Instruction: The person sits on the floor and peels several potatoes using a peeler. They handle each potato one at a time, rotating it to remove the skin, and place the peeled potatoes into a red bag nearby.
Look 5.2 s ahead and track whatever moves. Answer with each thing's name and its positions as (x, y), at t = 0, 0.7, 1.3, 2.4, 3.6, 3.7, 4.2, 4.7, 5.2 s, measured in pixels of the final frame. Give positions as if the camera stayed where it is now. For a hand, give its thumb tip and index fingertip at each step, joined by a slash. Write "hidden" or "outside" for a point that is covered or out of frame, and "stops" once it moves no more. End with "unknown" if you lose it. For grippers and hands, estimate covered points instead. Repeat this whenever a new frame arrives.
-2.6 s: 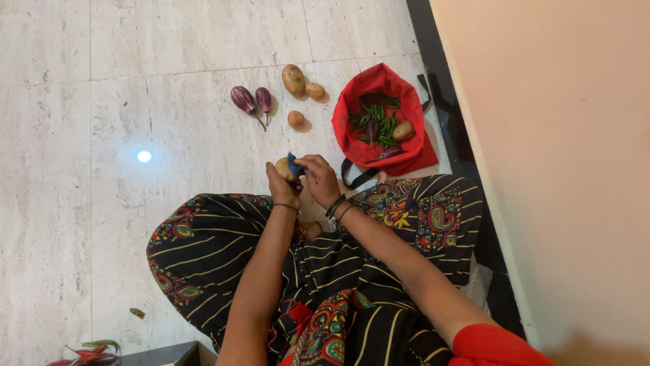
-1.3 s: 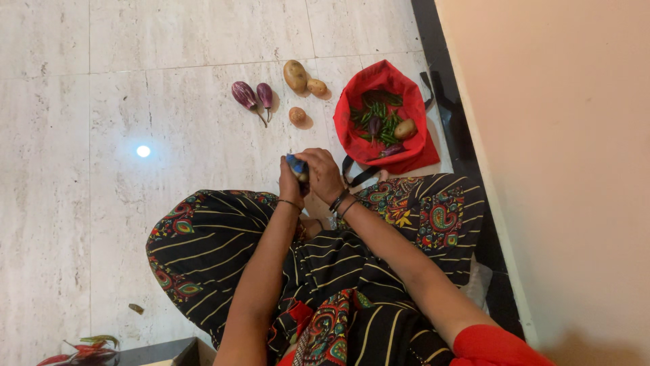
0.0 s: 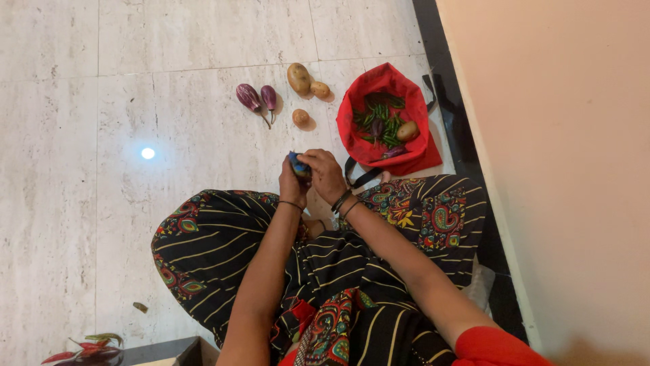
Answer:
round brown potato: (301, 170) (301, 160) (295, 160) (298, 160) (313, 75) (318, 66) (314, 65) (315, 74) (315, 74)
oval brown potato: (407, 131) (407, 131) (407, 131) (407, 131) (407, 131) (407, 131) (407, 131) (407, 131) (370, 146)
small blue scrubbing cloth: (298, 163) (308, 155) (292, 164) (307, 151) (319, 73) (325, 63) (320, 63) (360, 75) (341, 108)
left hand: (284, 156)/(300, 159) (289, 157)/(297, 151) (286, 158)/(295, 153) (280, 157)/(290, 149) (276, 152)/(277, 149) (279, 153)/(280, 148) (285, 151)/(289, 146) (287, 154)/(289, 150) (280, 157)/(282, 155)
right hand: (313, 165)/(301, 157) (322, 161)/(310, 149) (302, 172)/(297, 162) (315, 153)/(310, 148) (311, 87)/(319, 57) (312, 75)/(324, 48) (309, 69)/(321, 51) (359, 84)/(359, 77) (397, 135)/(397, 121)

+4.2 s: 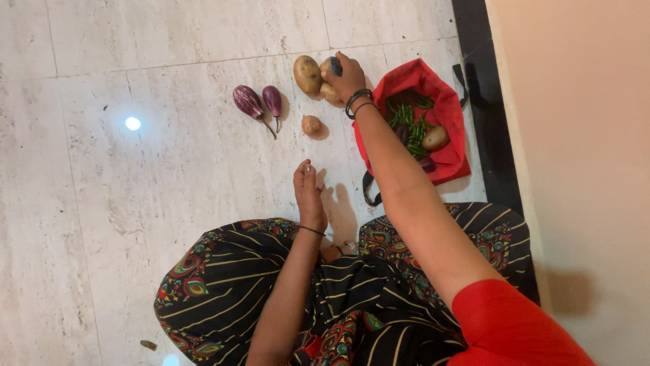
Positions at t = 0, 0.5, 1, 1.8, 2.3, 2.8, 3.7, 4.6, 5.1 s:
round brown potato: (329, 69) (343, 99) stops
oval brown potato: (435, 138) (435, 138) (397, 158) (331, 191) (339, 190) (334, 189) (331, 191) (313, 186) (326, 186)
small blue scrubbing cloth: (336, 66) (384, 83) (365, 120) (335, 179) (339, 172) (331, 175) (328, 187) (320, 195) (327, 182)
left hand: (308, 169)/(309, 161) (309, 171)/(309, 164) (300, 172)/(301, 168) (336, 199)/(317, 176) (340, 199)/(328, 176) (339, 200)/(326, 177) (336, 198)/(320, 175) (324, 192)/(307, 173) (332, 194)/(317, 170)
right hand: (324, 74)/(337, 53) (384, 93)/(383, 85) (417, 139)/(417, 124) (331, 187)/(329, 184) (343, 175)/(335, 164) (343, 178)/(330, 170) (340, 185)/(326, 176) (336, 195)/(321, 194) (341, 181)/(330, 177)

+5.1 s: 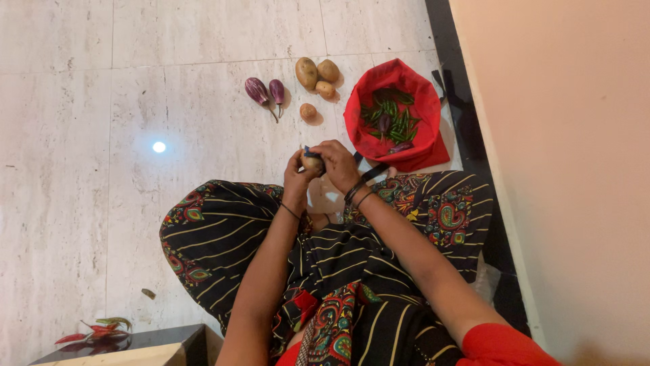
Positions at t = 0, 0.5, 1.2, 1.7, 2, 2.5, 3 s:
oval brown potato: (312, 162) (313, 156) (316, 145) (319, 145) (306, 144) (309, 144) (317, 151)
small blue scrubbing cloth: (311, 154) (318, 145) (309, 135) (318, 134) (314, 158) (322, 152) (324, 153)
left hand: (318, 171)/(306, 149) (320, 171)/(307, 144) (324, 158)/(311, 122) (326, 160)/(314, 126) (318, 155)/(302, 125) (322, 158)/(305, 129) (323, 165)/(313, 137)
right hand: (324, 154)/(314, 149) (329, 152)/(318, 139) (326, 137)/(313, 131) (330, 135)/(322, 129) (322, 152)/(314, 144) (327, 148)/(324, 140) (332, 149)/(326, 141)

